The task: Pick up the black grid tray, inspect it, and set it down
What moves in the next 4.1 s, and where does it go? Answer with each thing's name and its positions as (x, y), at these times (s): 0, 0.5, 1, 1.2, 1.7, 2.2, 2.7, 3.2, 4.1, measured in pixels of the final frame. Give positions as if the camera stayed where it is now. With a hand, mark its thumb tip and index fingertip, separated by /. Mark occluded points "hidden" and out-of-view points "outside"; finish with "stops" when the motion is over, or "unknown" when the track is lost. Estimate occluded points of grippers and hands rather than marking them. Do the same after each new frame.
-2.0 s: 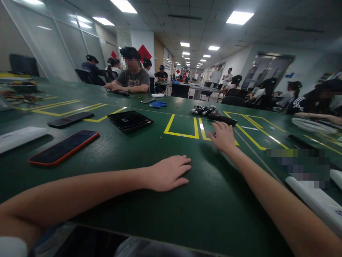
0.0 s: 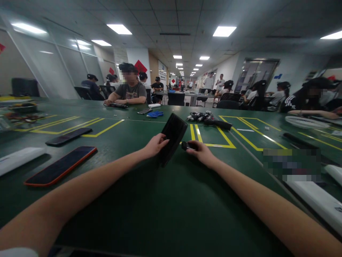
black grid tray: (173, 138) (185, 150) (185, 151) (185, 151) (185, 151) (185, 151) (185, 151) (185, 151) (183, 147)
left hand: (168, 141)/(167, 139) (177, 150)/(177, 147) (172, 148)/(172, 148) (172, 146)/(171, 147) (173, 150)/(172, 153) (175, 146)/(171, 153) (174, 150)/(173, 150) (175, 150)/(174, 150) (173, 151)/(169, 146)
right hand: (187, 150)/(187, 143) (182, 154)/(177, 146) (182, 154)/(176, 144) (183, 154)/(177, 143) (182, 156)/(177, 144) (182, 156)/(177, 144) (182, 155)/(177, 144) stops

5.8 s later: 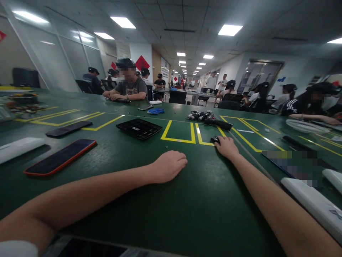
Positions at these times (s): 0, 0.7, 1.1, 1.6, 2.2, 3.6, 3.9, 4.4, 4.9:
black grid tray: (139, 128) (139, 128) (142, 127) (183, 135) (179, 142) (184, 146) stops
small black plastic part: (215, 140) (215, 140) (216, 139) (190, 144) (188, 147) hidden hidden hidden hidden
right hand: (216, 142)/(217, 138) (216, 141)/(217, 137) (215, 142)/(218, 137) (185, 147)/(183, 139) (182, 153)/(180, 143) (182, 152)/(176, 149) (182, 152)/(176, 149) (182, 152)/(176, 147) (182, 152)/(177, 142)

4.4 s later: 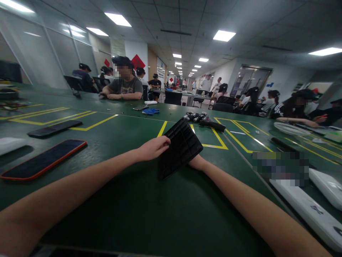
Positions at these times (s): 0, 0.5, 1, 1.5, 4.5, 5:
black grid tray: (180, 147) (179, 147) (180, 142) (127, 127) (136, 130) (179, 143)
left hand: (169, 147)/(170, 147) (165, 140)/(163, 141) (170, 143)/(166, 140) (135, 128)/(127, 129) (136, 133)/(129, 134) (176, 145)/(173, 142)
right hand: (177, 154)/(171, 149) (177, 154)/(172, 144) (178, 150)/(175, 143) (215, 142)/(218, 139) (212, 143)/(215, 140) (178, 152)/(178, 144)

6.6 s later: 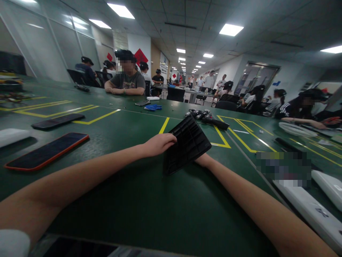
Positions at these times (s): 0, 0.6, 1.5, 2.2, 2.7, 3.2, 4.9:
black grid tray: (186, 144) (187, 144) (186, 144) (129, 120) (126, 121) (126, 121) (130, 122)
left hand: (173, 144)/(176, 145) (176, 143)/(175, 143) (179, 150)/(176, 142) (136, 122)/(129, 122) (159, 135)/(167, 130) (182, 155)/(188, 149) (130, 122)/(123, 120)
right hand: (182, 150)/(179, 137) (183, 151)/(179, 139) (182, 152)/(177, 139) (218, 140)/(222, 132) (187, 155)/(187, 144) (195, 147)/(192, 143) (220, 140)/(223, 137)

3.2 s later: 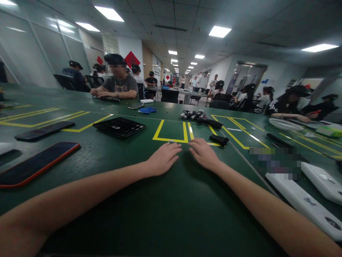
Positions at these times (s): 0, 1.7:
left hand: (178, 158)/(183, 151) (123, 127)/(115, 126)
right hand: (190, 148)/(187, 145) (214, 139)/(217, 136)

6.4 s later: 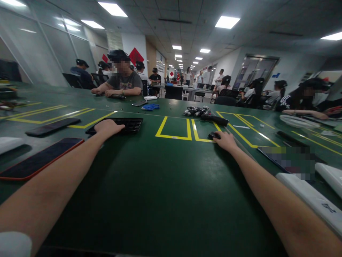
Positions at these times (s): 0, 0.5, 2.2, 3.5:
left hand: (129, 126)/(114, 124) (159, 129)/(167, 123) (165, 141)/(166, 137) (125, 130)/(115, 128)
right hand: (214, 138)/(215, 134) (183, 140)/(186, 130) (211, 134)/(216, 127) (213, 138)/(215, 135)

